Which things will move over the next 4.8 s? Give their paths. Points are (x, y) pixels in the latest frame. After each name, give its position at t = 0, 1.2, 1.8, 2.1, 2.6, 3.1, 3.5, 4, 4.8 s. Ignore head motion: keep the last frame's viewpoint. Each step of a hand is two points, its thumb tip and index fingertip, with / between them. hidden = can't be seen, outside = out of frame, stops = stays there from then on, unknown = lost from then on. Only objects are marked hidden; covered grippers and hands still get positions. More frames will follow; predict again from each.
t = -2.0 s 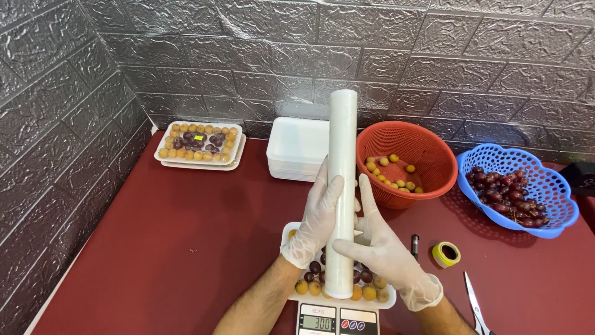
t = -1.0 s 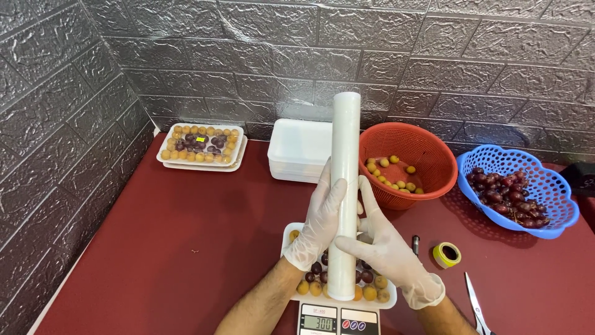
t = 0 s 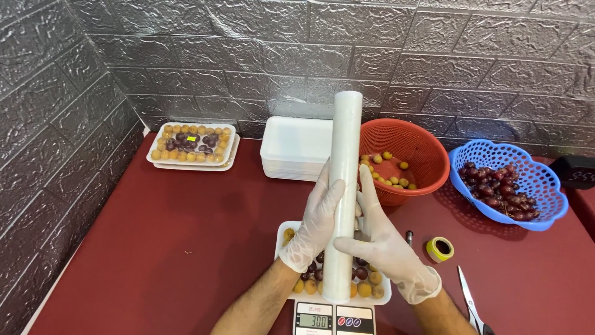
roll of clear plastic wrap: (343, 195) (345, 197) (343, 199) (344, 200) (349, 202) (345, 202) (350, 204) (344, 213) (346, 216)
left hand: (342, 180)/(345, 154) (345, 182)/(347, 155) (337, 180)/(348, 161) (336, 177)/(350, 159) (341, 181)/(353, 158) (338, 180)/(352, 159) (343, 183)/(353, 160) (337, 187)/(350, 165) (338, 196)/(347, 171)
right hand: (334, 238)/(364, 166) (336, 237)/(369, 164) (348, 229)/(369, 161) (344, 234)/(368, 162) (337, 230)/(377, 164) (348, 232)/(372, 162) (342, 230)/(376, 165) (351, 224)/(366, 166) (336, 233)/(369, 166)

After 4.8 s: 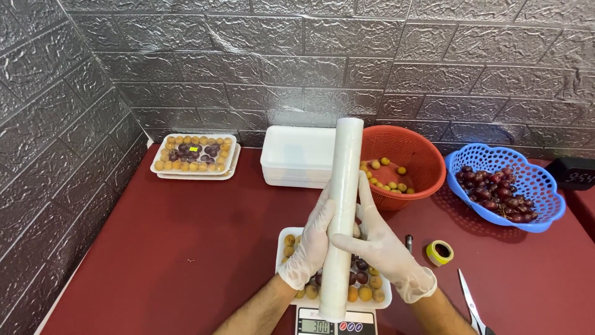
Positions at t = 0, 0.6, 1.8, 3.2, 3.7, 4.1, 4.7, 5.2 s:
roll of clear plastic wrap: (341, 219) (338, 221) (347, 227) (349, 228) (354, 231) (350, 230) (357, 231) (355, 232)
left hand: (333, 200)/(343, 176) (330, 196)/(348, 174) (333, 201)/(343, 172) (332, 202)/(344, 171) (344, 210)/(348, 178) (339, 204)/(346, 172) (346, 212)/(348, 179) (344, 211)/(349, 178)
right hand: (332, 235)/(363, 171) (349, 224)/(371, 165) (344, 231)/(368, 164) (351, 232)/(358, 161) (342, 227)/(353, 169) (355, 222)/(355, 163) (348, 224)/(348, 177) (358, 213)/(351, 176)

